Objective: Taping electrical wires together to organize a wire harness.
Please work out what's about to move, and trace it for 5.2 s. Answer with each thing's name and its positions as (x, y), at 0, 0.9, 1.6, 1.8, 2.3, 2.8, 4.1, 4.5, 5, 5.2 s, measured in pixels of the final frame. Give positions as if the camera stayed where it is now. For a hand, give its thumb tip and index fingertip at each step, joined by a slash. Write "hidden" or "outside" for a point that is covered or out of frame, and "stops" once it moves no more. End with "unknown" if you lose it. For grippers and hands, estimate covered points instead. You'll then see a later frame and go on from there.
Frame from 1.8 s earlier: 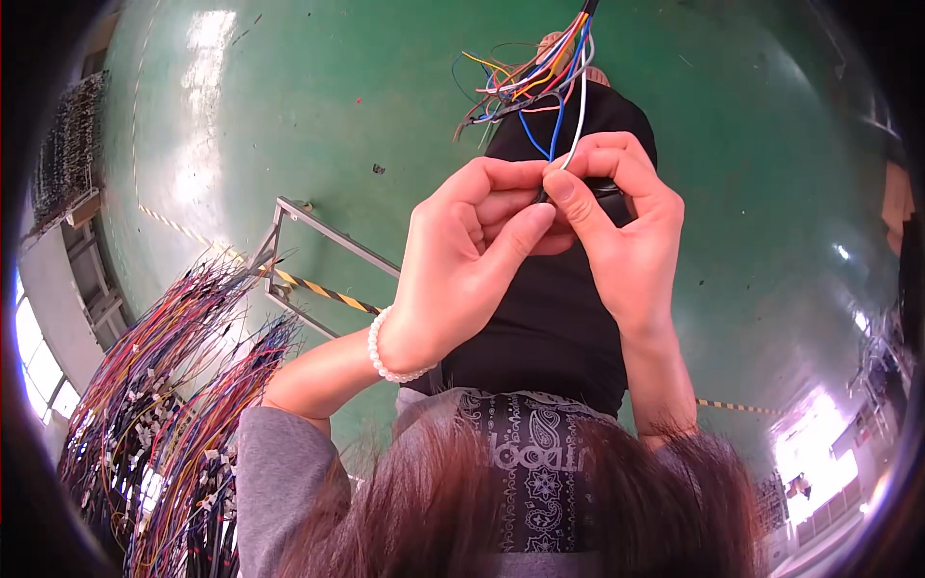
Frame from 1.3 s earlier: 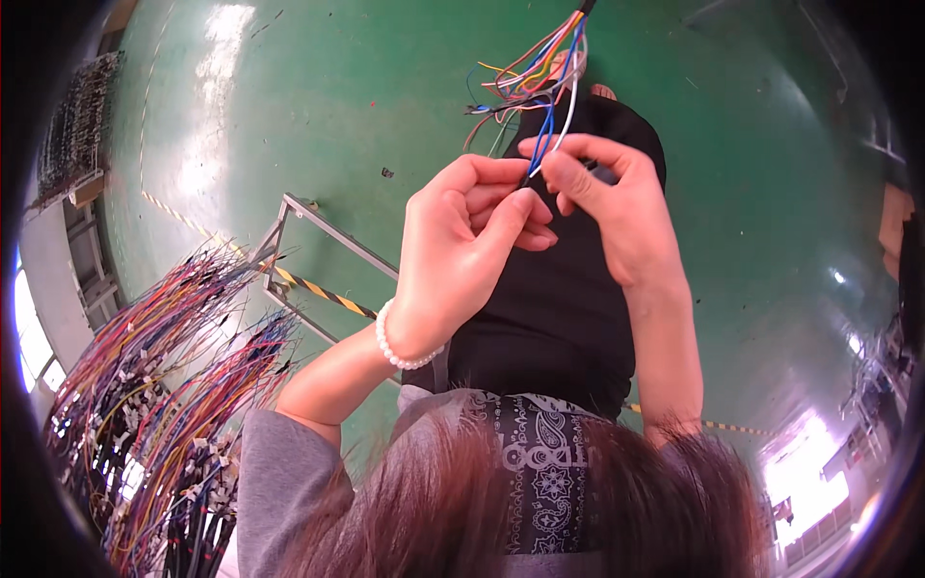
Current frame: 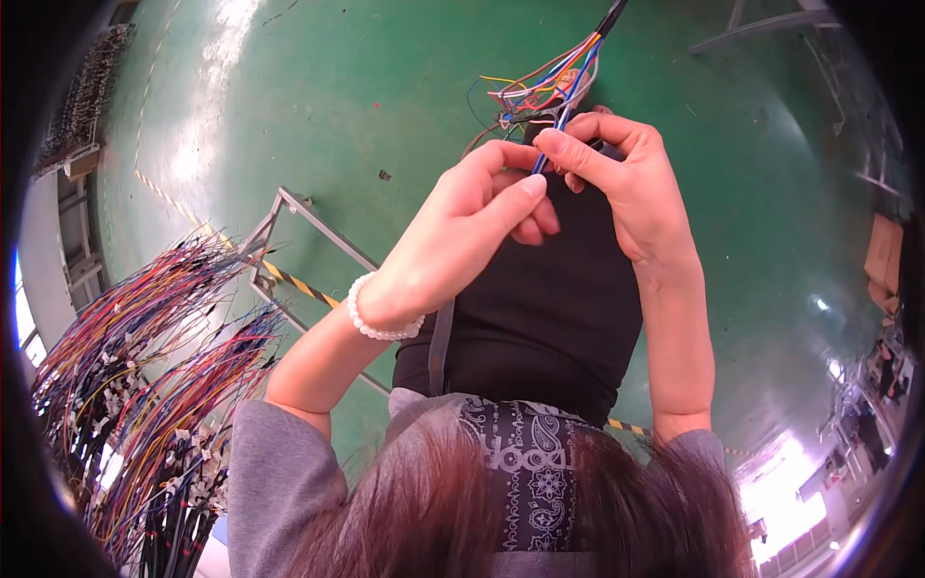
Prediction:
multicolored wire harness: (561, 95) (554, 92) (559, 86) (562, 91) (572, 97) (568, 101) (583, 90) (624, 120) (622, 121) (619, 112)
black electrical tape roll: (593, 156) (555, 152) (537, 147) (537, 143) (550, 164) (536, 147) (529, 176) (571, 162) (650, 178) (629, 193)
left hand: (537, 181)/(550, 169) (536, 171)/(525, 211) (537, 189)/(523, 193) (550, 187)/(540, 209) (542, 186)/(540, 217) (526, 170)/(559, 227) (546, 201)/(549, 183) (577, 225)/(568, 233) (564, 222)/(552, 235) (569, 232)/(575, 220)
right hand: (548, 138)/(552, 148) (560, 181)/(528, 132) (623, 178)/(555, 145) (553, 125)/(531, 122) (582, 183)/(551, 170) (599, 159)/(618, 112) (561, 200)/(550, 159) (604, 211)/(635, 145) (639, 186)/(658, 160) (646, 222)/(666, 180)

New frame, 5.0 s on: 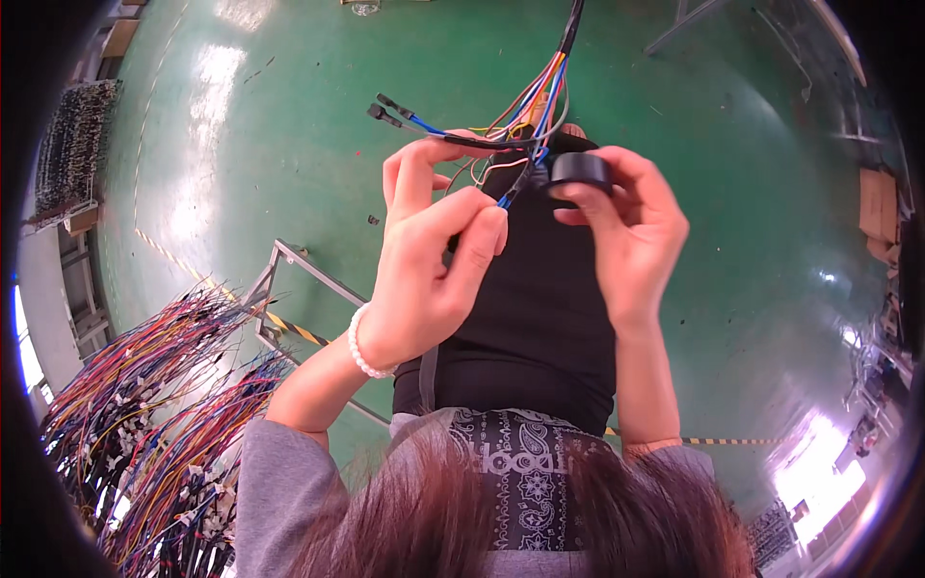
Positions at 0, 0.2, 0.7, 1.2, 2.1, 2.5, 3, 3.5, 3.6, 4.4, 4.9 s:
multicolored wire harness: (538, 127) (536, 120) (545, 121) (544, 126) (577, 110) (553, 121) (571, 132) (544, 102) (535, 99) (619, 190) (615, 63)
black electrical tape roll: (580, 173) (538, 186) (549, 169) (514, 184) (541, 215) (524, 176) (564, 166) (600, 159) (586, 137) (704, 300) (753, 423)
left hand: (501, 226)/(493, 240) (512, 236)/(512, 223) (510, 232)/(501, 215) (486, 234)/(486, 241) (524, 235)/(547, 168) (513, 246)/(510, 253) (505, 245)/(494, 259) (474, 228)/(469, 259) (477, 229)/(472, 260) (461, 181)/(512, 163) (428, 155)/(424, 180)
right hand: (570, 182)/(586, 156) (566, 209)/(562, 164) (591, 213)/(608, 204) (564, 161)/(513, 133) (554, 251)/(563, 177) (592, 156)/(536, 132) (573, 209)/(561, 206) (544, 146)/(575, 123) (542, 117)/(572, 105) (575, 365)/(512, 357) (778, 375)/(724, 396)

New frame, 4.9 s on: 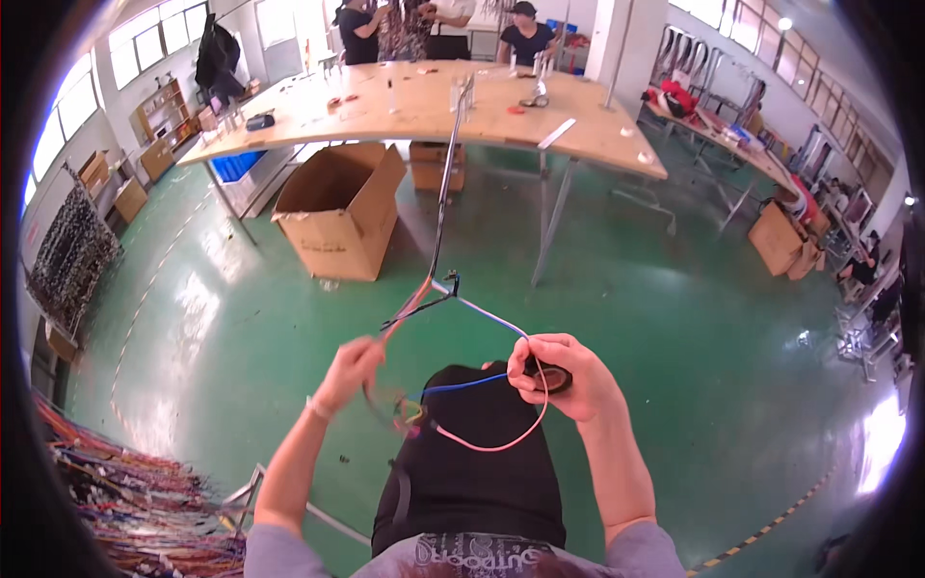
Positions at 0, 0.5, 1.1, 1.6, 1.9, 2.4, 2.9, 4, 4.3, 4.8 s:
multicolored wire harness: (438, 289) (385, 320) (386, 199) (356, 122) (358, 89) (375, 77) (365, 92) (388, 83) stops
black electrical tape roll: (548, 374) (463, 239) (399, 142) (383, 131) (384, 103) (385, 68) (387, 88) (405, 76) stops
left hand: (385, 354)/(384, 369) (298, 349)/(293, 346) (360, 297)/(366, 300) (295, 105)/(299, 100) (303, 63)/(314, 60) (369, 83)/(369, 85) (353, 92)/(355, 95) (391, 87)/(389, 90) stops
right hand: (527, 343)/(510, 365) (504, 246)/(499, 265) (378, 135)/(371, 138) (374, 128)/(366, 127) (370, 121)/(372, 129) (382, 67)/(386, 70) (378, 91)/(378, 93) (394, 81)/(395, 84) stops

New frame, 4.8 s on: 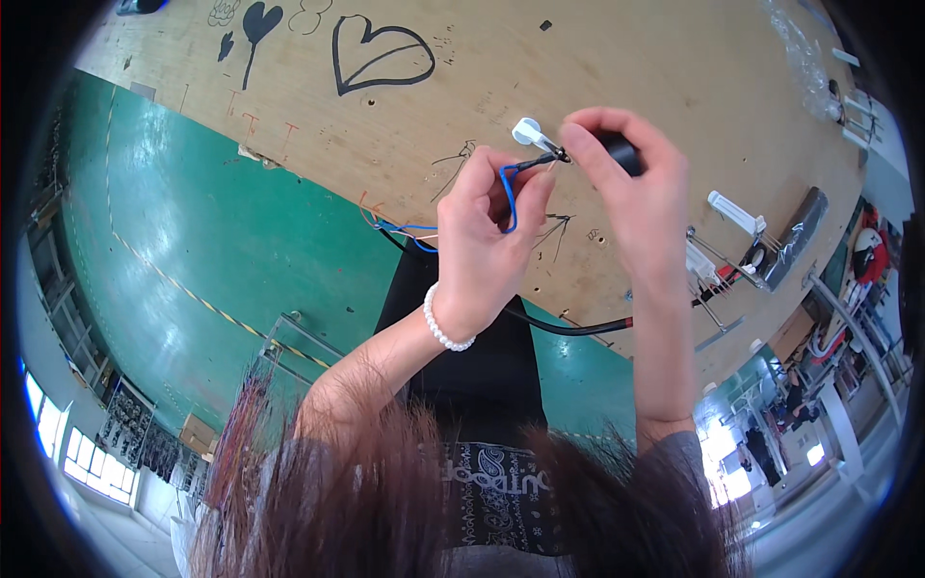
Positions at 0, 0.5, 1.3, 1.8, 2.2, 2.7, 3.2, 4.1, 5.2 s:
multicolored wire harness: (520, 306) (529, 317) (530, 311) (524, 324) (497, 305) (494, 300) (494, 288) (496, 283) (482, 252)
black electrical tape roll: (616, 155) (642, 199) (634, 157) (617, 167) (597, 221) (558, 214) (553, 206) (501, 173) (524, 203)
left hand: (545, 177)/(525, 180) (553, 218)/(534, 161) (539, 199)/(533, 194) (540, 192)/(532, 192) (542, 195)/(521, 181) (517, 206)/(505, 204) (511, 199)/(502, 207) (510, 214)/(509, 213) (474, 250)/(478, 259)
right hand: (575, 130)/(582, 125) (596, 166)/(599, 176) (583, 132)/(588, 149) (575, 132)/(585, 136) (589, 192)/(589, 165) (542, 248)/(550, 184) (545, 249)/(525, 173) (542, 201)/(513, 161) (540, 220)/(522, 188)

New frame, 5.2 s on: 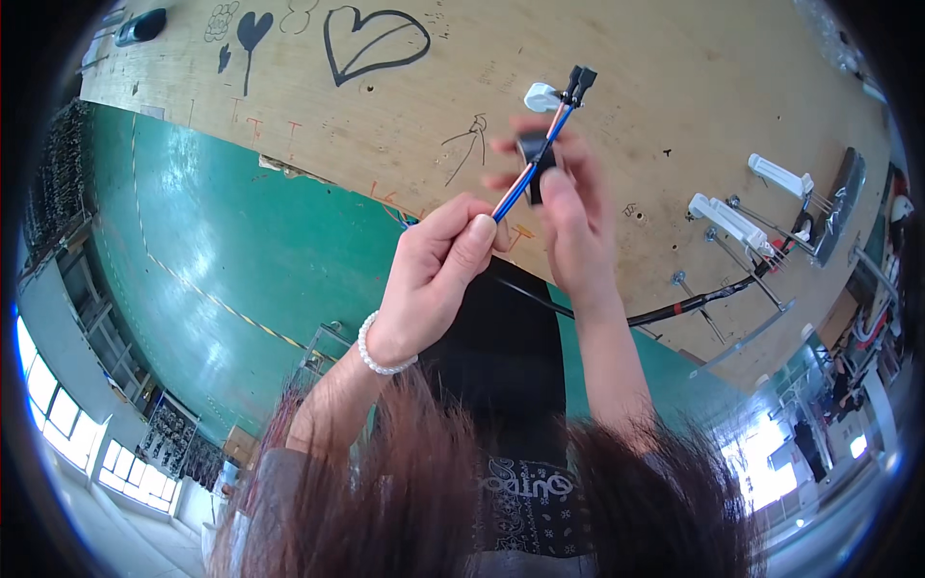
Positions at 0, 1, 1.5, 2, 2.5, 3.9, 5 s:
multicolored wire harness: (499, 231) (542, 168) (490, 250) (494, 259) (492, 282) (467, 304) (460, 340)
black electrical tape roll: (538, 165) (521, 236) (498, 185) (505, 192) (501, 210) (492, 272) (434, 275)
left hand: (489, 228)/(496, 240) (502, 255)/(506, 243) (477, 265)/(483, 277) (484, 274)/(483, 282) (486, 288)/(489, 281) (456, 325)/(458, 328) (451, 357)/(452, 359)
right hand: (558, 180)/(535, 150) (501, 263)/(518, 235) (561, 174)/(468, 154) (513, 188)/(515, 163) (498, 226)/(518, 207) (512, 266)/(488, 235) (419, 316)/(459, 281)

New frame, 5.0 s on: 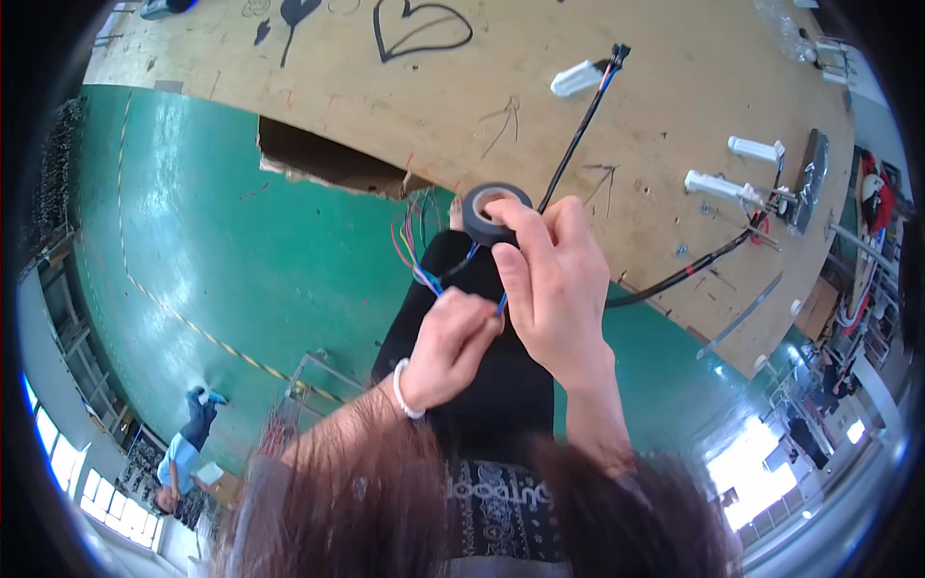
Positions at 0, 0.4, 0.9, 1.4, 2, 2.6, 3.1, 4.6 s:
multicolored wire harness: (502, 303) (494, 300) (502, 304) (504, 326) (507, 335) (529, 286) (523, 287) (516, 282)
black electrical tape roll: (496, 214) (523, 239) (503, 241) (509, 259) (547, 319) (575, 247) (504, 239) (537, 270)
left hand: (492, 324)/(494, 323) (488, 323)/(489, 338) (494, 324)/(493, 334) (497, 347)/(494, 355) (496, 365)/(493, 366) (512, 300)/(510, 299) (511, 303)/(510, 307) (505, 305)/(501, 306)
right hand: (479, 257)/(520, 220) (565, 243)/(518, 219) (535, 232)/(508, 214) (518, 248)/(513, 232) (541, 326)/(530, 314) (589, 278)/(579, 244) (556, 258)/(565, 205) (564, 274)/(529, 243)

